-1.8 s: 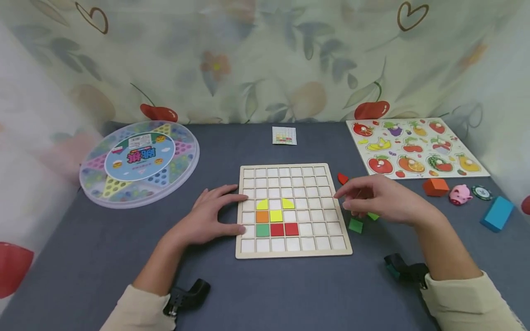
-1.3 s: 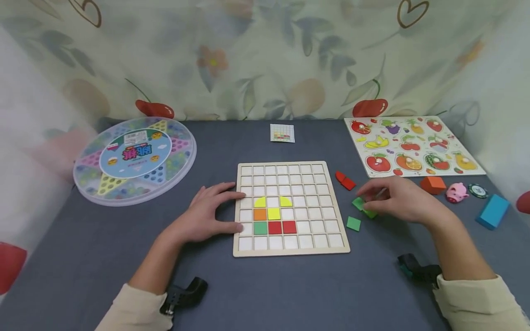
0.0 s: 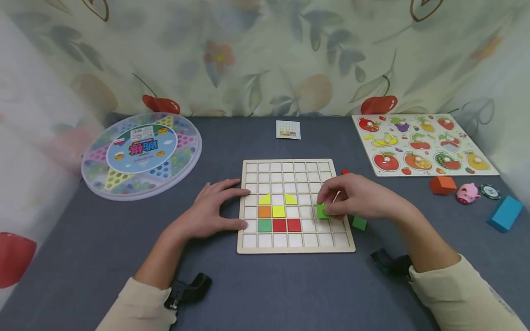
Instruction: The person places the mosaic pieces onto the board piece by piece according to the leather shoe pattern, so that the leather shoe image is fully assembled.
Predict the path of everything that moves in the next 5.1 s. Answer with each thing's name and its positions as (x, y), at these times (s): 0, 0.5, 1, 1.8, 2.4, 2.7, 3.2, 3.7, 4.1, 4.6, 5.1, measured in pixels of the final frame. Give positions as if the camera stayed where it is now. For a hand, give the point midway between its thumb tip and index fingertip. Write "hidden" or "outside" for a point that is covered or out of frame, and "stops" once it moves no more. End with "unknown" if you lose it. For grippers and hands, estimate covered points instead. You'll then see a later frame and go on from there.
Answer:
light green square tile: (323, 211) (310, 222) stops
green square tile: (359, 223) (359, 223) (359, 223) (358, 222) (336, 222) (324, 225) stops
green square tile: (366, 201) (366, 201) (366, 201) hidden hidden hidden hidden hidden (364, 201) (362, 203) (333, 198)
right hand: (321, 209) (308, 219) (309, 219) (351, 222) (331, 218) (321, 221) (320, 219) (348, 199) (359, 200) (355, 203) (328, 194)

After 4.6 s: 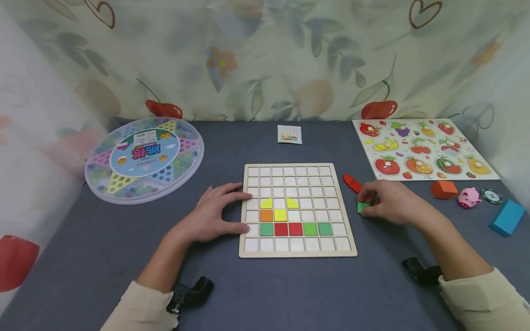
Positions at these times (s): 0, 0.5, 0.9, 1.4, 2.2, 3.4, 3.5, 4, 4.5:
green square tile: (363, 207) (334, 201) (301, 207) (294, 215) stops
red square tile: (355, 186) (355, 186) (355, 186) (355, 186) hidden (355, 188) (354, 189) (323, 201) (308, 214)
right hand: (356, 206) (329, 198) (299, 203) (293, 211) (317, 196) (351, 188) (351, 187) (319, 197) (305, 210)

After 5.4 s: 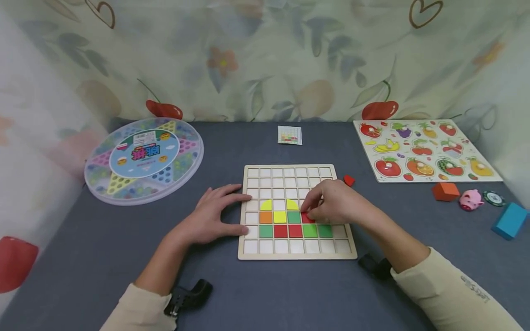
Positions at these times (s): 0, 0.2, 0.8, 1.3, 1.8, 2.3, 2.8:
small rounded red tile: (349, 180) (349, 180) (349, 180) (347, 181) (343, 177) (323, 198) hidden
right hand: (305, 212) (311, 203) (343, 180) (344, 181) (334, 180) (318, 200) unknown

